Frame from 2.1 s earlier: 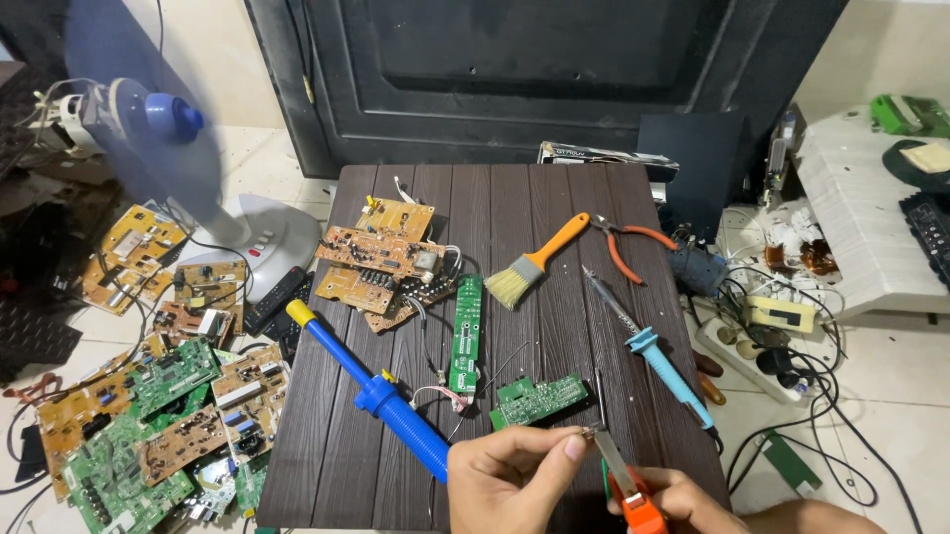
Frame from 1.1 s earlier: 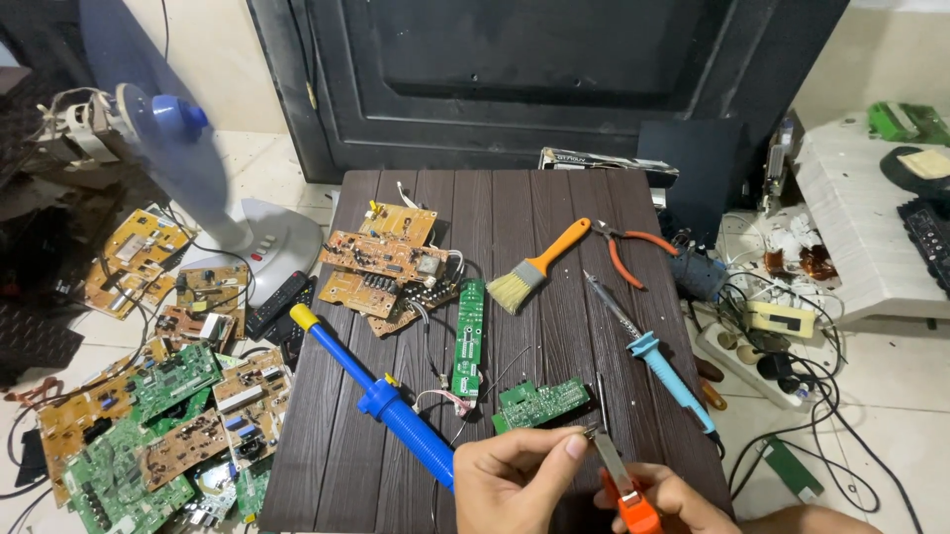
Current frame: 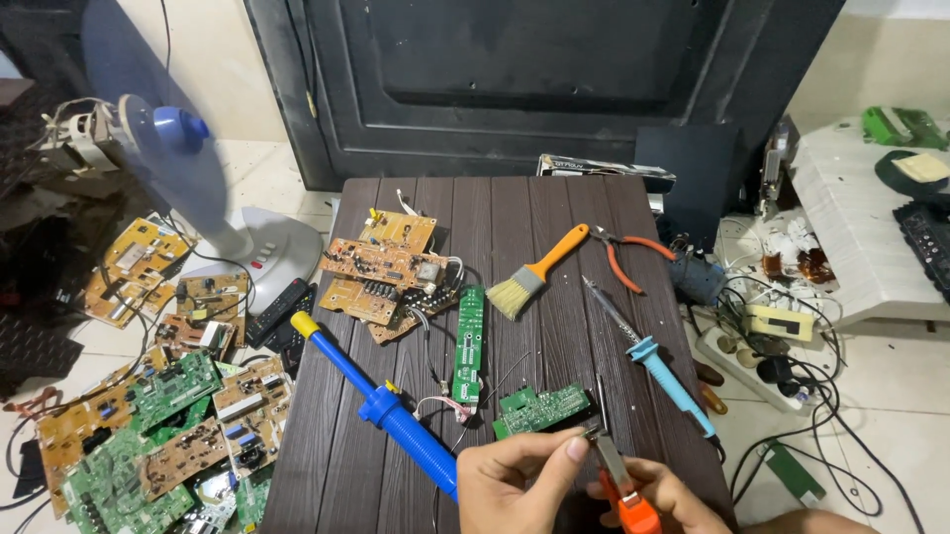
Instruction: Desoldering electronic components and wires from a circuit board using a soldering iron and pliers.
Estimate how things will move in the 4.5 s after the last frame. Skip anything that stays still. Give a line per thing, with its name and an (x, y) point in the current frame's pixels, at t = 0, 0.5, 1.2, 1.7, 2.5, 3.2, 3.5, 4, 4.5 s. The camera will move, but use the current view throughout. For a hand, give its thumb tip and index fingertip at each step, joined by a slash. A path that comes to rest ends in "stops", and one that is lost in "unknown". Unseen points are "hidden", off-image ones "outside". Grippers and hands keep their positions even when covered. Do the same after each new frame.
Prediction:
orange-handled combination pliers: (631, 501) (633, 503) (633, 503) (633, 507) (637, 512) (644, 513) (637, 512) (633, 516) (675, 474)
tiny green electronic component: (592, 430) (590, 431) (596, 438) (595, 438) (598, 443) (600, 451) (601, 448) (598, 450) hidden
left hand: (576, 448)/(580, 439) (577, 448)/(581, 439) (583, 459)/(580, 439) (583, 466)/(574, 440) (593, 468)/(583, 447) (600, 468)/(592, 463) (601, 469)/(593, 460) (597, 464)/(589, 460) (530, 445)/(524, 428)
right hand: (635, 531)/(617, 488) outside/(647, 524) outside/(638, 522) (660, 503)/(626, 503) outside/(649, 522) (641, 530)/(627, 519) outside/(635, 521) (668, 516)/(627, 507) (677, 517)/(689, 494)

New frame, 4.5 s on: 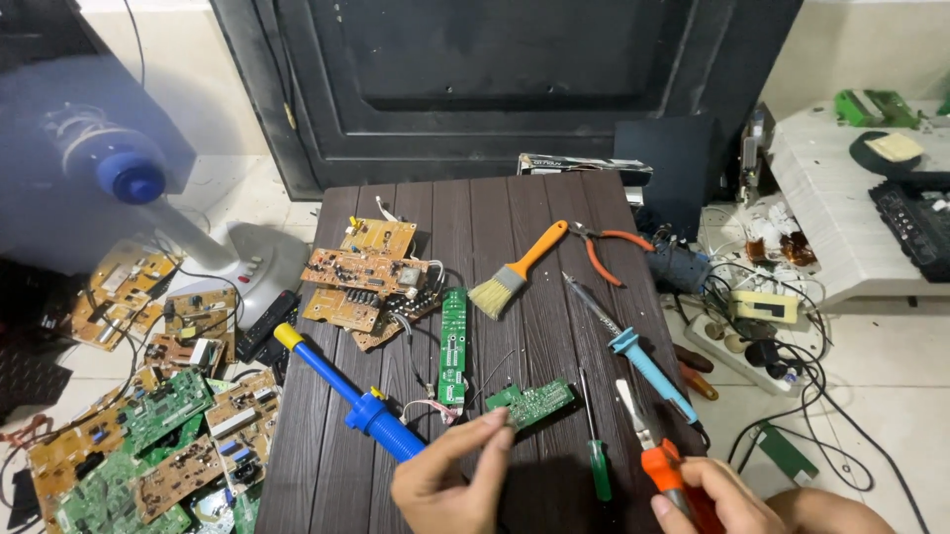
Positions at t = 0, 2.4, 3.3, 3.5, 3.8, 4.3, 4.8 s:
orange-handled combination pliers: (662, 464) (642, 419) stops
small green circuit board: (533, 403) (546, 399) (566, 414) (569, 419) (571, 422) (582, 429) (611, 452)
left hand: (507, 441)/(499, 425) (546, 436)/(526, 386) (558, 463)/(577, 440) (557, 460)/(584, 449) (557, 471)/(584, 447) (566, 483)/(567, 430) (590, 484)/(577, 453)
right hand: (666, 507)/(676, 483) outside/(729, 521) (618, 503)/(639, 424) (597, 477)/(609, 429) (590, 472)/(598, 434) (596, 475)/(602, 445) (629, 491)/(629, 449)

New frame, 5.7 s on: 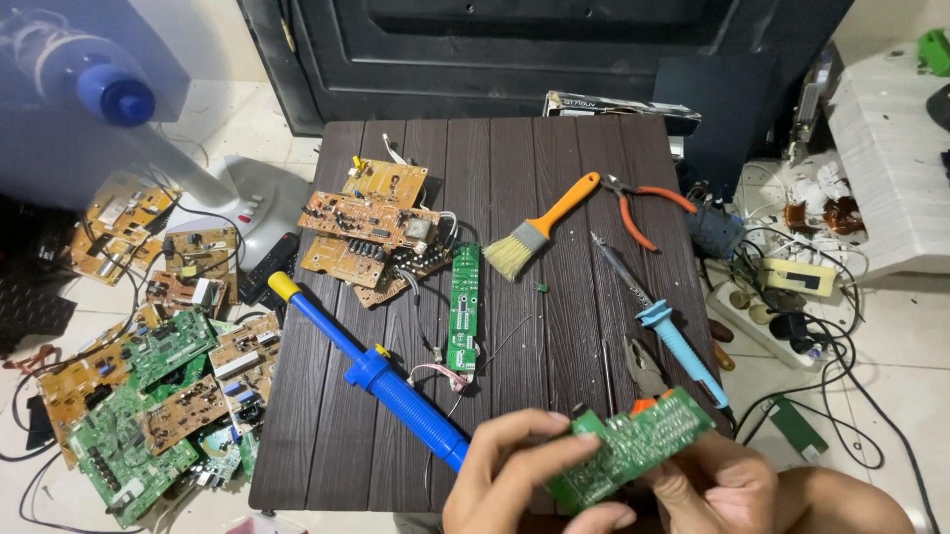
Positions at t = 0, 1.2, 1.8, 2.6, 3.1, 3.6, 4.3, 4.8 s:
small green circuit board: (629, 449) (535, 405) stops
green-handled screwdriver: (606, 383) (606, 383) (573, 447) (552, 431) (552, 433) (534, 427) (517, 426) (526, 411)
left hand: (630, 511)/(590, 449) (522, 445)/(520, 386) (517, 443)/(521, 388) (510, 442)/(516, 395) (508, 440)/(515, 392) stops
right hand: (645, 474)/(646, 428) (609, 431)/(633, 404) (628, 485)/(602, 447) (603, 465)/(577, 435) (621, 484)/(596, 426) (615, 456)/(588, 436) (587, 449)/(584, 451) (593, 432)/(572, 416)

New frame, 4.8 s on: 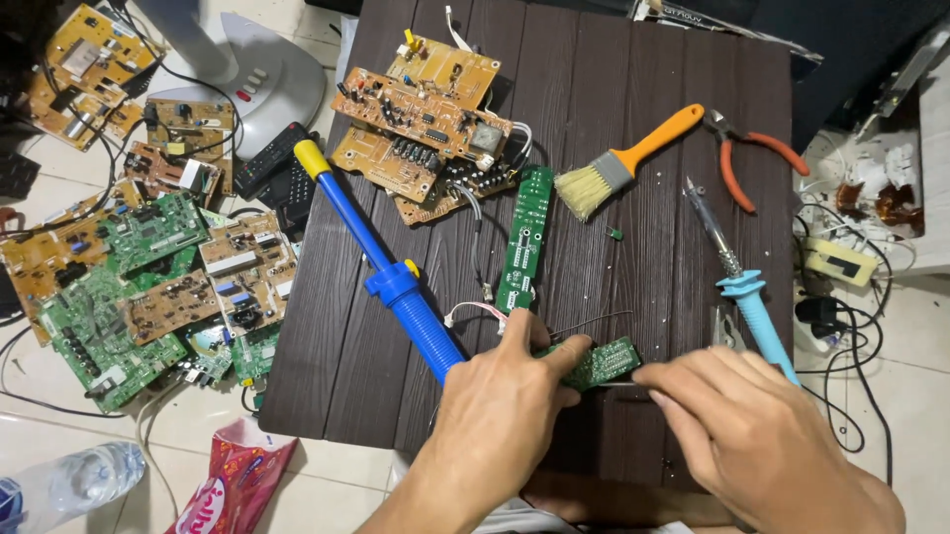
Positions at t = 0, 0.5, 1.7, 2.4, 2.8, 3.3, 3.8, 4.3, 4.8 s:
small green circuit board: (597, 365) (598, 362) (595, 360) (598, 360) (598, 360) (598, 361) (620, 351) (701, 390) (733, 421)
green-handled screwdriver: (635, 384) (628, 390) (618, 401) (621, 390) (616, 388) hidden hidden hidden hidden
left hand: (554, 395)/(574, 343) (556, 400)/(573, 344) (558, 398)/(565, 349) (562, 397)/(567, 351) (564, 399)/(572, 350) (562, 395)/(576, 347) (595, 390)/(598, 338) (703, 460)/(704, 368) (749, 498)/(768, 396)
right hand: (666, 402)/(645, 382) (662, 408)/(647, 386) (665, 439)/(650, 405) (653, 404)/(649, 388) (641, 399)/(632, 409) (660, 395)/(638, 369) (668, 401)/(681, 376) (715, 437)/(735, 408) (729, 462)/(741, 433)

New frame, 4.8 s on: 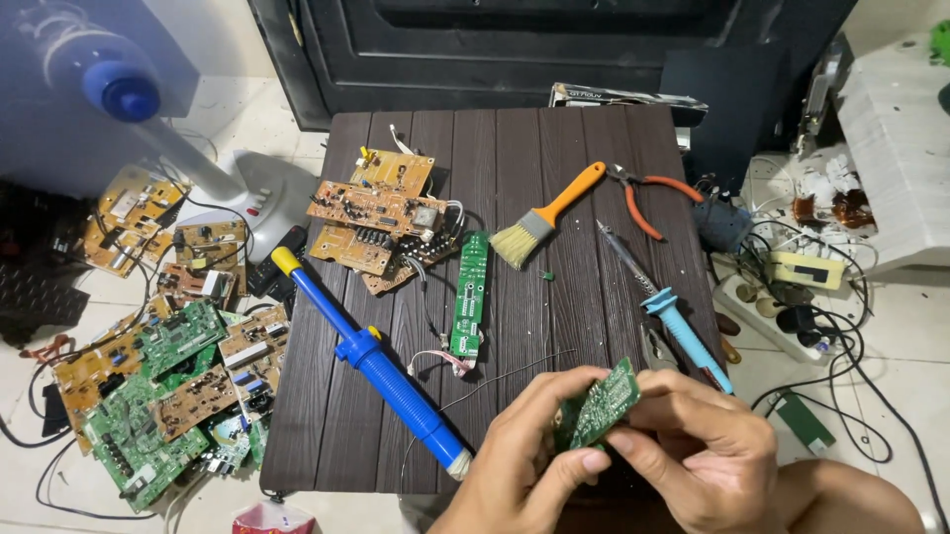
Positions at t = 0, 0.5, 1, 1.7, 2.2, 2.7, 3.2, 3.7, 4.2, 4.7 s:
small green circuit board: (598, 406) (597, 404) (598, 405) (605, 409) (603, 409) (558, 383) (536, 376) stops
green-handled screwdriver: hidden hidden (544, 448) (540, 448) (538, 447) (577, 402) (567, 414) stops
light blue soldering iron: (661, 303) (661, 303) (661, 303) (661, 303) (661, 303) (661, 303) (695, 329) (684, 408) (685, 409) (692, 408)
left hand: (597, 458)/(606, 380) (596, 447)/(604, 378) (598, 448)/(605, 376) (599, 452)/(609, 374) (596, 452)/(607, 379) (556, 414)/(534, 356) (542, 398)/(516, 350) (541, 399)/(514, 351) stops
right hand: (614, 445)/(617, 419) (612, 434)/(608, 413) (614, 436)/(607, 410) (617, 438)/(611, 418) (617, 444)/(613, 415) (681, 353)/(697, 321) (741, 373)/(727, 341) (740, 434)/(719, 398) (745, 434)/(717, 398) (749, 436)/(724, 399)

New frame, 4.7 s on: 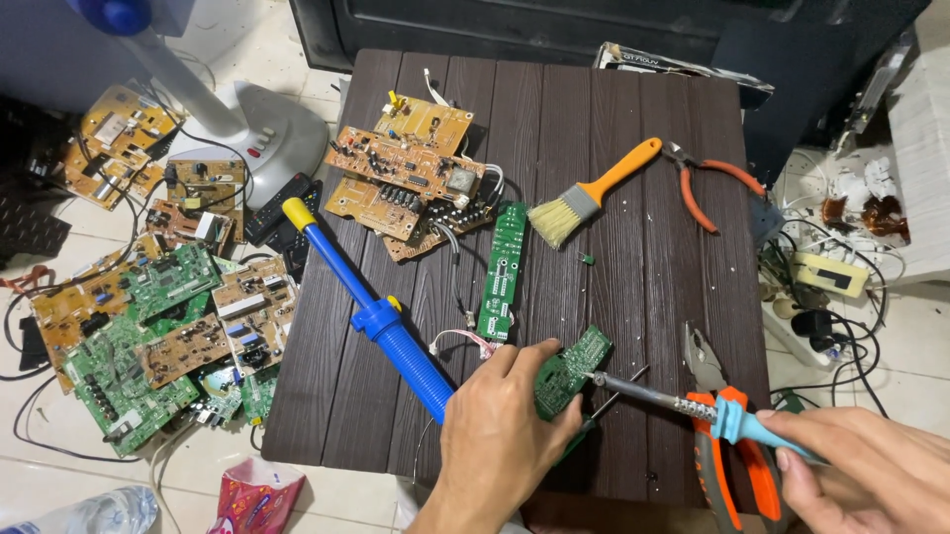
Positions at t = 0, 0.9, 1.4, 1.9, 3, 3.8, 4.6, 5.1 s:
small green circuit board: (570, 372) (571, 373) (573, 374) (573, 375) (574, 374) (569, 369) (568, 369) (600, 367)
light blue soldering iron: (729, 420) (720, 399) (718, 400) (726, 400) (725, 410) (716, 409) (739, 397) (737, 287)
left hand: (566, 404)/(545, 343) (561, 408)/(556, 342) (561, 411)/(556, 343) (560, 412)/(557, 344) (562, 412)/(555, 343) (570, 402)/(544, 348) (570, 401)/(545, 350) (609, 413)/(591, 337)
right hand: (793, 458)/(772, 418) (781, 434)/(767, 395) (779, 438)/(766, 401) (787, 434)/(773, 397) (788, 443)/(772, 406) (773, 447)/(762, 409) (794, 438)/(788, 395) (738, 323)/(743, 294)

